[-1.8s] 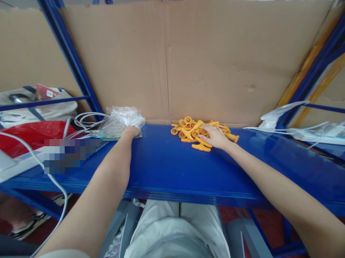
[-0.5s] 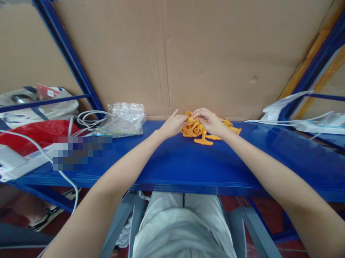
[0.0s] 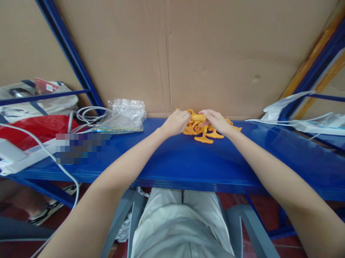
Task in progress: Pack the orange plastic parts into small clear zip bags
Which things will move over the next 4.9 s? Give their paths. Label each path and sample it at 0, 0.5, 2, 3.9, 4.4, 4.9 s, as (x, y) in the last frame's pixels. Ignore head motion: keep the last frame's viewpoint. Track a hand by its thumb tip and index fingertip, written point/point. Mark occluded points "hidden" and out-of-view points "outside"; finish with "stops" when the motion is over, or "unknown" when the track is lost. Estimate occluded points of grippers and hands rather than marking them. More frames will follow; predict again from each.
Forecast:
orange T-handle corkscrew: (189, 117) (187, 120) (171, 116) hidden (159, 119) (152, 118)
orange plastic sleeve: (198, 118) (198, 118) (234, 106) (239, 121) stops
left hand: (188, 119)/(189, 121) (188, 122)/(188, 125) (175, 118)/(175, 117) unknown
right hand: (200, 112)/(197, 116) (197, 120)/(198, 117) (232, 110)/(234, 105) (233, 125)/(235, 126) stops

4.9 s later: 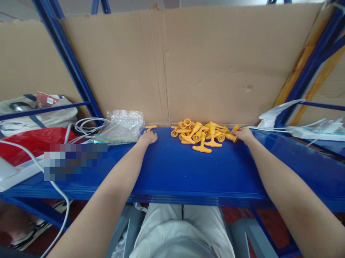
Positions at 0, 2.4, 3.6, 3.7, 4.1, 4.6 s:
orange plastic sleeve: (236, 129) (227, 125) stops
orange T-handle corkscrew: hidden hidden hidden hidden (215, 112) (191, 130)
orange plastic sleeve: hidden hidden hidden hidden (227, 117) (198, 129)
left hand: (156, 133)/(153, 132) (155, 131)/(156, 131) (180, 131)/(185, 128) (181, 131)/(186, 128) (184, 128)/(191, 121) (189, 130)/(191, 131)

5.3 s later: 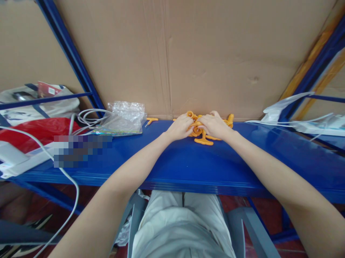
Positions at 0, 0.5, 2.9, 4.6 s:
orange T-handle corkscrew: (193, 124) (191, 124) (157, 120) (156, 121)
orange plastic sleeve: (199, 123) (200, 121) (236, 119) (235, 117)
left hand: (194, 127)/(193, 127) (200, 123)/(190, 128) (155, 124)/(159, 124) (176, 124)/(180, 122)
right hand: (200, 125)/(198, 125) (203, 119)/(198, 123) (234, 124)/(234, 121) unknown

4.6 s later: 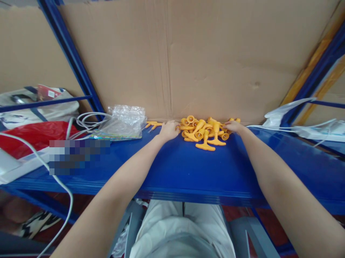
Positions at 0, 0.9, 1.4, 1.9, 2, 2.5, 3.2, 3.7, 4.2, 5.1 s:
orange T-handle corkscrew: hidden hidden (220, 113) (214, 102) (210, 105) (192, 118) (190, 120) (187, 128) (189, 124) (187, 127)
orange plastic sleeve: hidden hidden (210, 117) (214, 114) (211, 117) (198, 125) (201, 112) (195, 126) stops
left hand: (177, 128)/(180, 127) (176, 128)/(179, 129) (176, 126)/(180, 124) (181, 122)/(183, 112) (184, 120)/(183, 112) (194, 114)/(193, 121) (192, 119)/(190, 120) (192, 129)/(191, 129) (188, 126)/(191, 125) (189, 127)/(189, 127)

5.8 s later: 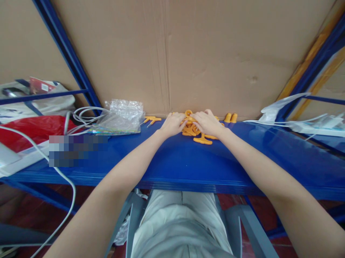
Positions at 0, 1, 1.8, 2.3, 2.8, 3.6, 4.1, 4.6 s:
orange T-handle corkscrew: (185, 120) (175, 115) (173, 113) (165, 106) (151, 109) (152, 113) (152, 116) (152, 116)
orange plastic sleeve: (192, 119) (233, 108) (231, 119) (233, 115) stops
left hand: (186, 121)/(185, 121) (176, 117)/(177, 118) (172, 117)/(175, 118) (164, 111)/(166, 110) (152, 116)/(152, 112) unknown
right hand: (195, 121)/(190, 117) (229, 111)/(233, 108) (226, 125)/(231, 126) (224, 121)/(224, 120) (221, 122)/(219, 122) (218, 117)/(217, 122) (205, 111)/(208, 119) (203, 123)/(209, 122)

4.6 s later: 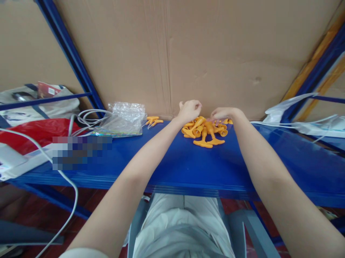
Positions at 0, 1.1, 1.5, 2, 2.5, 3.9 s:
orange corkscrew with sleeve: (211, 130) (204, 86) (201, 88) (201, 98) (201, 100) (200, 103)
left hand: (198, 106)/(202, 109) (194, 97)/(197, 96) (191, 96)/(196, 95) (193, 104)/(194, 107) (191, 104)/(191, 107) (195, 107)/(191, 111)
right hand: (205, 125)/(211, 124) (208, 78)/(216, 79) (205, 85)/(206, 85) (202, 99)/(205, 96) (196, 105)/(198, 102) (195, 109)/(193, 103)

